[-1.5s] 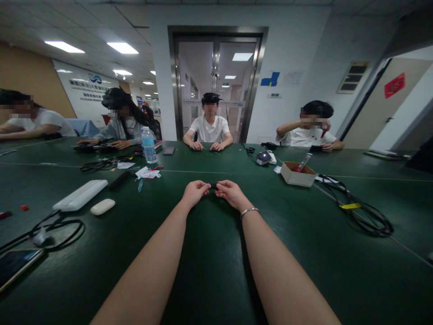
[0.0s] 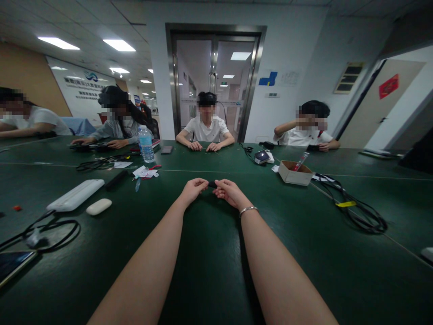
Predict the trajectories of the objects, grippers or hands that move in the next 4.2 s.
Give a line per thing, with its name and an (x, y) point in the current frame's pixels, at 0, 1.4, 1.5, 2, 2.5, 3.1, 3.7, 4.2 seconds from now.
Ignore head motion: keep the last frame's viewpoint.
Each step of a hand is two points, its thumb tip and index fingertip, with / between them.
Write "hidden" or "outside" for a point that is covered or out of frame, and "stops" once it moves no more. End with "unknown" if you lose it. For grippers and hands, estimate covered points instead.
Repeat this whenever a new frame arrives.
left hand: (210, 182)/(208, 184) (207, 180)/(204, 192) (208, 181)/(205, 191) (209, 181)/(206, 186) (207, 181)/(208, 183) stops

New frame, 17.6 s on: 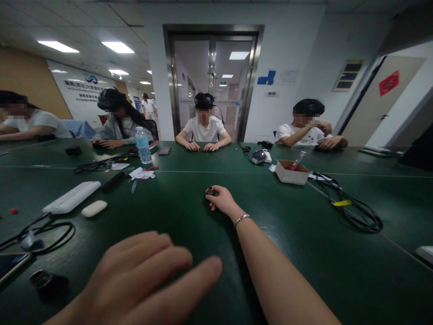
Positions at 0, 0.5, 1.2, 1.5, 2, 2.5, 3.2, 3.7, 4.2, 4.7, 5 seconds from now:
right hand: (207, 197)/(206, 193) (210, 194)/(210, 190) (214, 189)/(213, 184) (216, 187)/(215, 183) (215, 187)/(215, 183) (215, 188)/(215, 184) (214, 188)/(215, 183) (213, 189)/(214, 184) (214, 184)/(215, 184) stops

